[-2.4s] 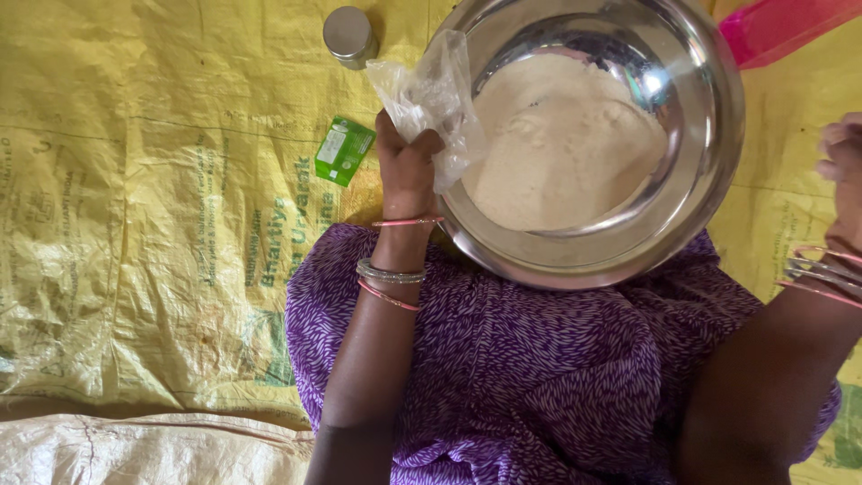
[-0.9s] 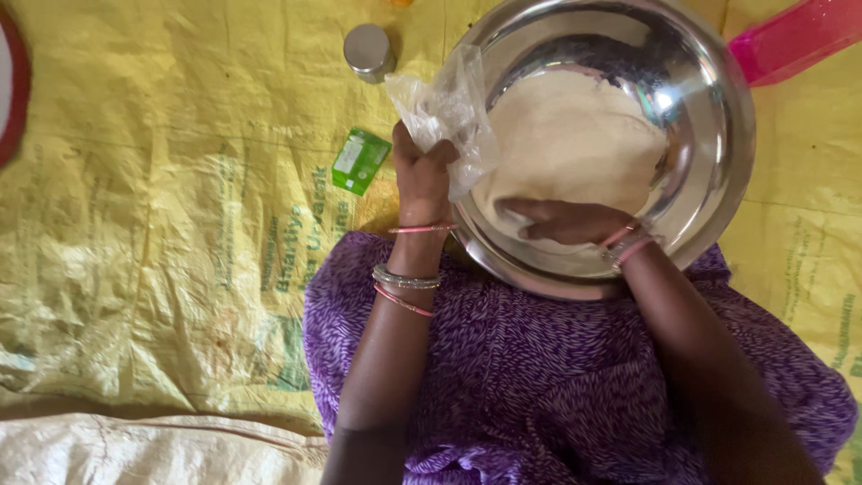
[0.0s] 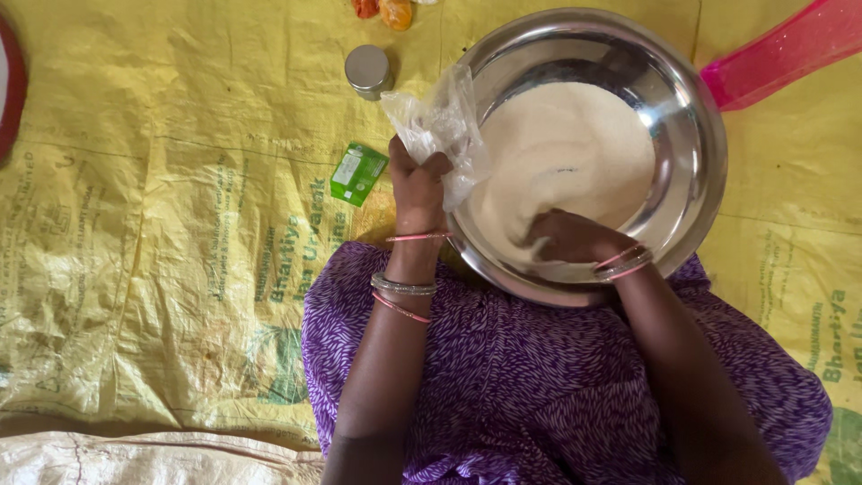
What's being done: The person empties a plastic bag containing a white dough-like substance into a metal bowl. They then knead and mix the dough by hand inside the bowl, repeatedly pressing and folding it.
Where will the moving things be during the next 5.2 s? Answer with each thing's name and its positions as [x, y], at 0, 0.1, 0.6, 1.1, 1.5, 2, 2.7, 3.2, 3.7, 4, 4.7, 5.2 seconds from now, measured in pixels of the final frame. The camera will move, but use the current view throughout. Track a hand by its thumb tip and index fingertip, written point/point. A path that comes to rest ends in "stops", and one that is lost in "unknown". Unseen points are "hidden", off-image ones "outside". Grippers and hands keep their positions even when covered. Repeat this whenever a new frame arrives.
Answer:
right hand: [543, 251]/[528, 233] [584, 242]/[579, 232] [567, 222]/[567, 197] [651, 175]/[651, 161] [525, 220]/[526, 181] [606, 217]/[603, 210] [626, 178]/[619, 162] [528, 237]/[526, 235] [535, 222]/[535, 219] [525, 236]/[525, 233] [563, 189]/[544, 191] [568, 184]/[569, 183]

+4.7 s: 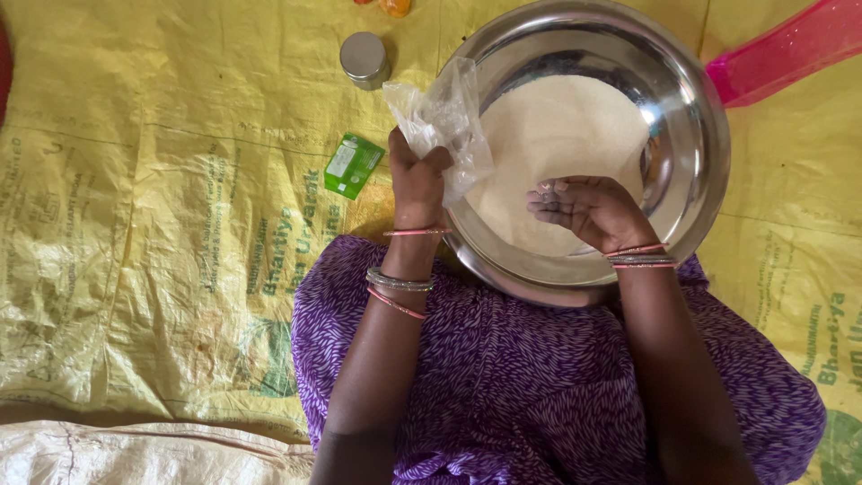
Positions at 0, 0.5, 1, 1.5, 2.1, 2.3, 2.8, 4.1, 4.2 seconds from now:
right hand: [563, 186]/[543, 187] [568, 181]/[569, 180] [585, 175]/[569, 167] [582, 178]/[567, 165] [597, 179]/[598, 133] [598, 180]/[611, 131] [765, 176]/[803, 146] [622, 191]/[627, 192] [619, 192]/[624, 194]

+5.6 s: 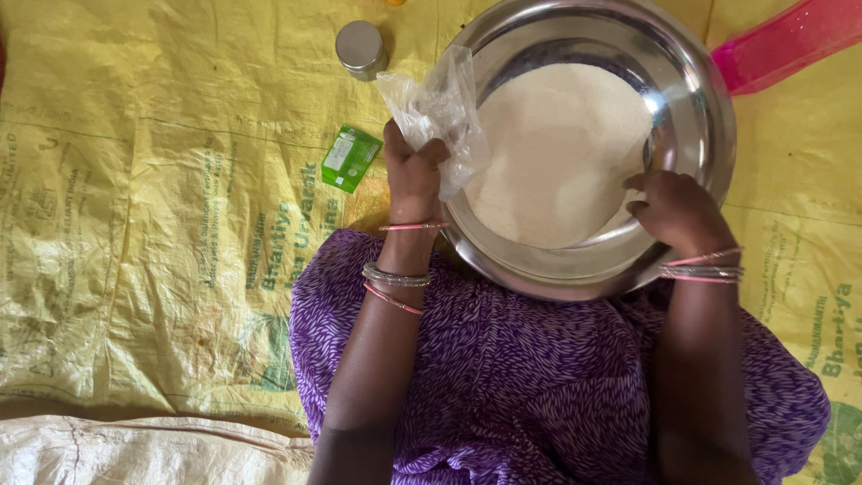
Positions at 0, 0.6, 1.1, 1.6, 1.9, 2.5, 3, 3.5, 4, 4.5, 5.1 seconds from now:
right hand: [630, 206]/[623, 186] [626, 171]/[643, 135] [548, 188]/[546, 159] [548, 128]/[545, 119] [534, 118]/[536, 112] [579, 133]/[571, 139] [605, 166]/[589, 170] [610, 163]/[589, 171] [608, 166]/[593, 169] stops

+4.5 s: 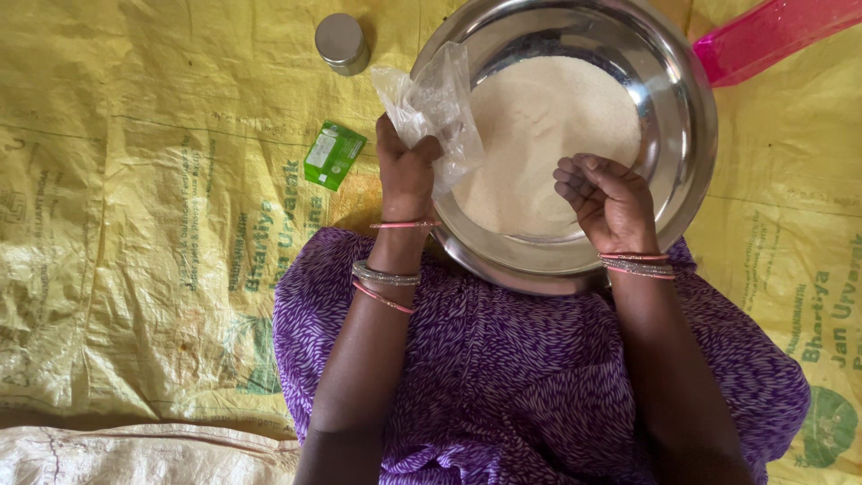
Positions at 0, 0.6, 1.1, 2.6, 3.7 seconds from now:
clear plastic bag: [430, 112] [431, 111] [428, 110] [426, 106] [366, 121]
left hand: [437, 144]/[416, 100] [436, 144]/[414, 102] [433, 142]/[408, 101] [435, 137]/[409, 96] [371, 131]/[362, 125]
right hand: [593, 163]/[581, 160] [593, 161]/[584, 161] [607, 163]/[612, 155] [562, 177]/[562, 174] [768, 207]/[778, 203]

